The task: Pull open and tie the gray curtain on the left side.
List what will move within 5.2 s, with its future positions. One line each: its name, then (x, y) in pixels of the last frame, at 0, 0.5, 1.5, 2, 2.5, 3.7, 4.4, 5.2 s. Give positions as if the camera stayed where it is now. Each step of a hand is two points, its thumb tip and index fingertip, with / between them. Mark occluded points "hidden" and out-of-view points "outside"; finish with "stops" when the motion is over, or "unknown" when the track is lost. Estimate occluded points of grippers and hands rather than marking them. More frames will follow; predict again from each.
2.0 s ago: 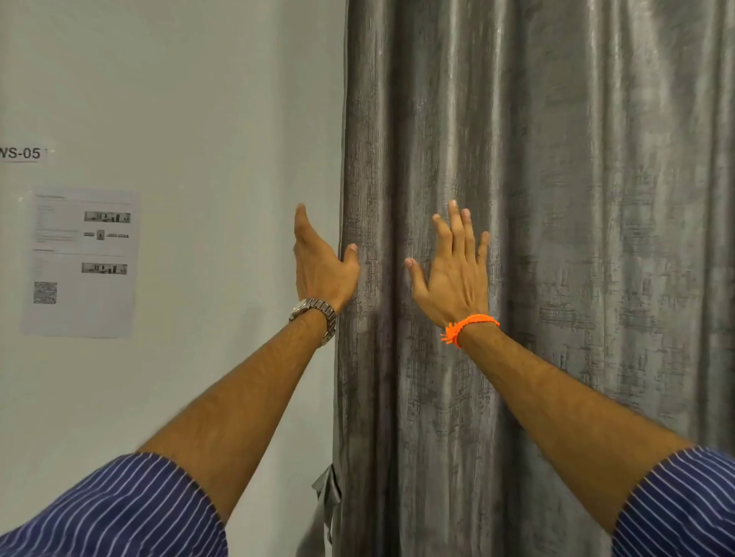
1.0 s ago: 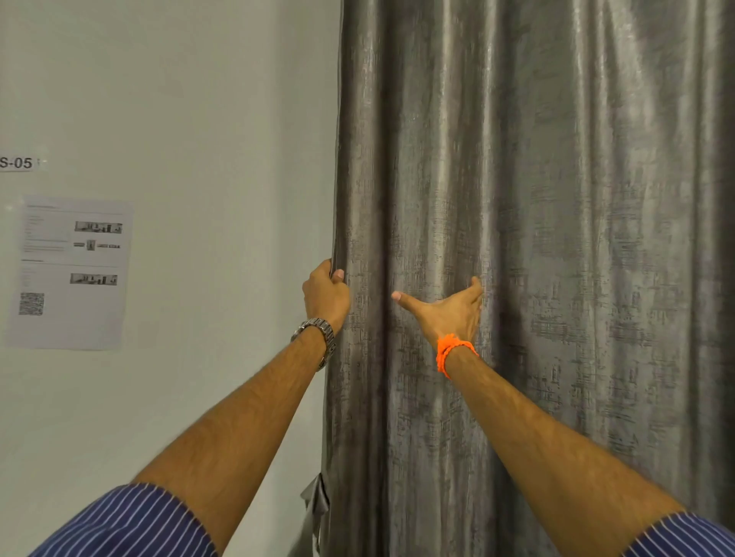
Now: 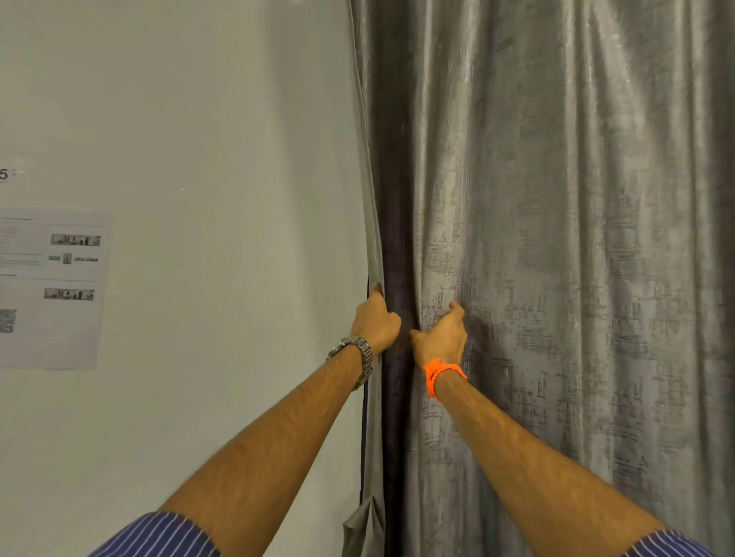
gray curtain: (540, 281) (562, 288) (538, 264) (536, 255) (574, 268) (593, 303) (612, 320) (626, 279)
left hand: (385, 315)/(387, 287) (436, 292)/(412, 299) (414, 309)/(405, 293) (405, 299)/(402, 287) (410, 305)/(407, 296) (444, 357)/(422, 331) (492, 394)/(489, 378) (494, 397)/(494, 378)
right hand: (408, 334)/(455, 304) (405, 337)/(402, 335) (413, 209)/(442, 166) unknown

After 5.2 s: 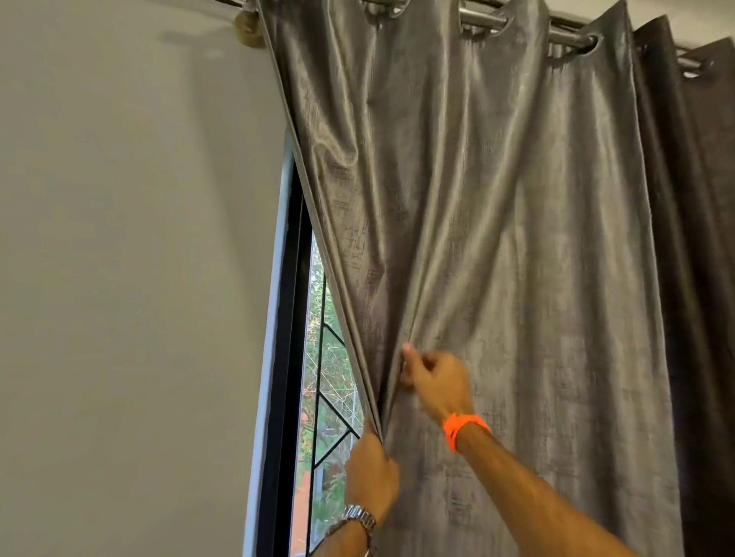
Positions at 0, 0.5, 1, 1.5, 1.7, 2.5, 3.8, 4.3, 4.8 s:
gray curtain: (511, 327) hidden hidden hidden hidden hidden (376, 308) (362, 281) (377, 259)

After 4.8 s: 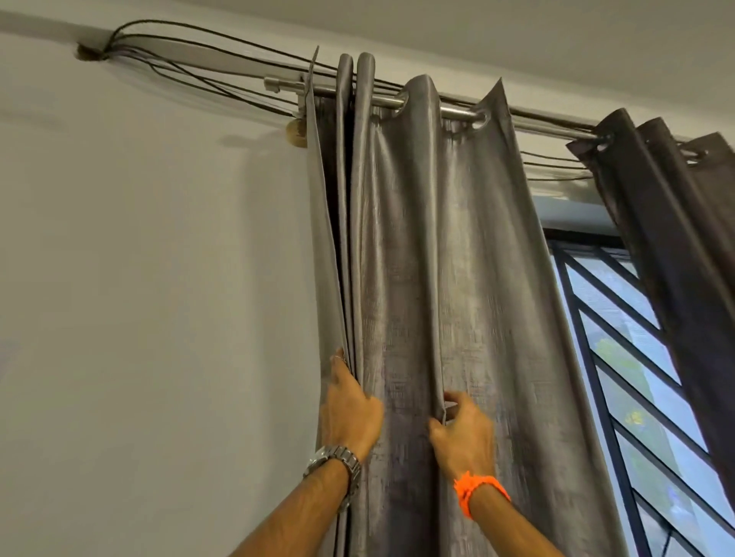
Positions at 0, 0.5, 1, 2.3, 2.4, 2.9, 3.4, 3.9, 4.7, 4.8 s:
gray curtain: (448, 345) (439, 355) (436, 363) (464, 332) (458, 330) (430, 336) (406, 344) (397, 329) (404, 330) (403, 330)
left hand: (361, 394)/(334, 348) (374, 370)/(359, 351) (406, 384)/(378, 367) (468, 394)/(457, 377) (474, 391)/(461, 378) (458, 386)/(442, 415) (408, 444)/(378, 413) (406, 445)/(378, 401) (403, 407)/(380, 362) (402, 385)/(377, 335)
right hand: (428, 420)/(441, 395) (402, 417)/(400, 424) (379, 424)/(376, 415) (485, 417)/(491, 420) (480, 419)/(473, 422) (437, 437)/(430, 433) (392, 511)/(390, 456) (410, 308)/(407, 289) (417, 276)/(429, 271) (414, 278)/(428, 274)

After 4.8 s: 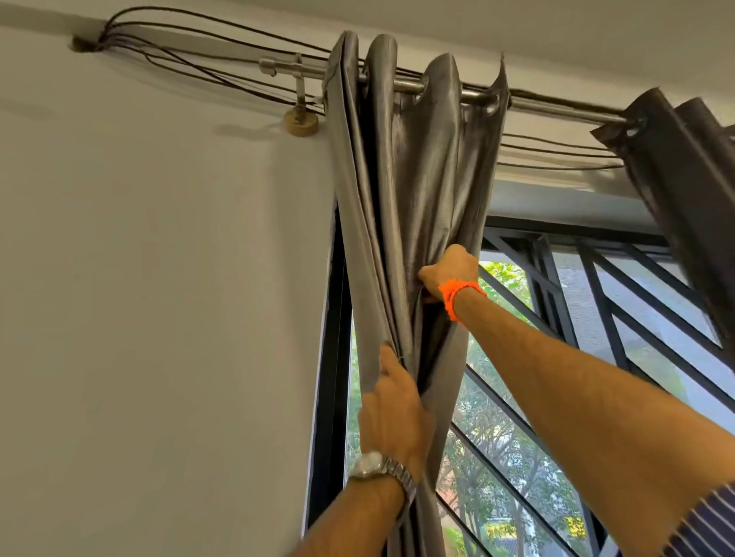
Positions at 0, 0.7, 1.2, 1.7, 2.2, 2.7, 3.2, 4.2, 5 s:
gray curtain: (409, 331) (358, 294) (347, 304) (363, 395) (356, 544) outside outside outside outside
left hand: (407, 397)/(378, 336) (365, 292)/(333, 257) (351, 268)/(336, 244) (388, 370)/(367, 359) (393, 514)/(345, 482) outside outside outside outside
right hand: (422, 271)/(437, 267) (324, 231)/(329, 234) (348, 226)/(356, 247) (401, 343)/(385, 353) (394, 524)/(347, 534) outside outside outside outside

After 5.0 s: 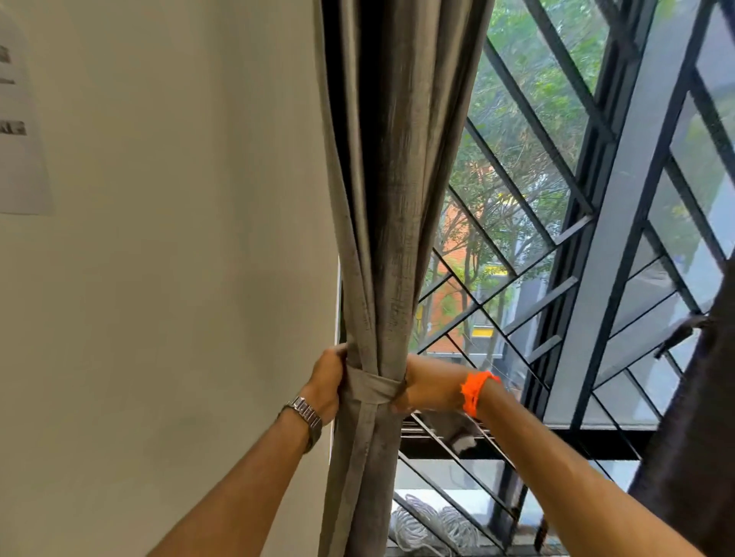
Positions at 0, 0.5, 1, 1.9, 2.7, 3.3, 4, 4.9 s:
gray curtain: (385, 253) (417, 254) (374, 275) stops
gray fabric tieback strap: (374, 386) (408, 389) (428, 372) (412, 379) (374, 361) (372, 375) (377, 372) (393, 362)
left hand: (351, 347)/(377, 356) (411, 347)/(432, 367) (399, 332)/(405, 339) (402, 376)/(404, 371) (371, 388)/(359, 386) (366, 383)/(353, 368) (377, 364)/(380, 360) (406, 380)/(405, 386)
right hand: (393, 407)/(370, 386) (430, 391)/(430, 350) (438, 355)/(450, 366) (430, 371)/(426, 374) (359, 354)/(377, 366) (374, 368)/(377, 358) (387, 382)/(387, 373) (406, 355)/(395, 351)

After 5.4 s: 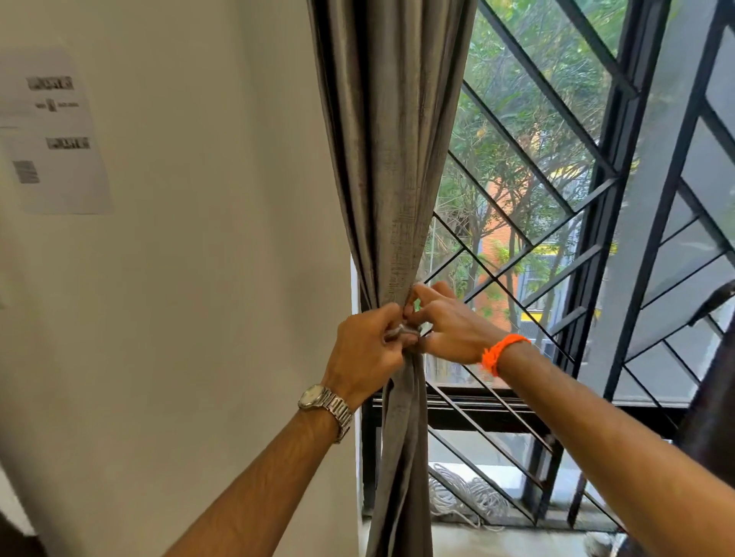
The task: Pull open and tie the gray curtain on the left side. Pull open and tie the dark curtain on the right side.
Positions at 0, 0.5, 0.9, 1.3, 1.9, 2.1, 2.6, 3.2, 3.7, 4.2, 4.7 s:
gray fabric tieback strap: (403, 333) (399, 335) (407, 334) (405, 333) (407, 325) (411, 320) (411, 320) (411, 320) hidden hidden hidden
left hand: (409, 334)/(398, 337) (402, 315)/(380, 322) (409, 317)/(389, 323) (393, 321)/(365, 323) (393, 311)/(378, 294) (419, 302)/(410, 288) (526, 292)/(516, 228) outside outside outside outside
right hand: (406, 341)/(415, 342) (400, 345)/(396, 334) (421, 340)/(412, 327) (446, 344)/(438, 343) (440, 318)/(433, 307) (449, 306)/(444, 291) (530, 293)/(548, 255) outside outside outside outside

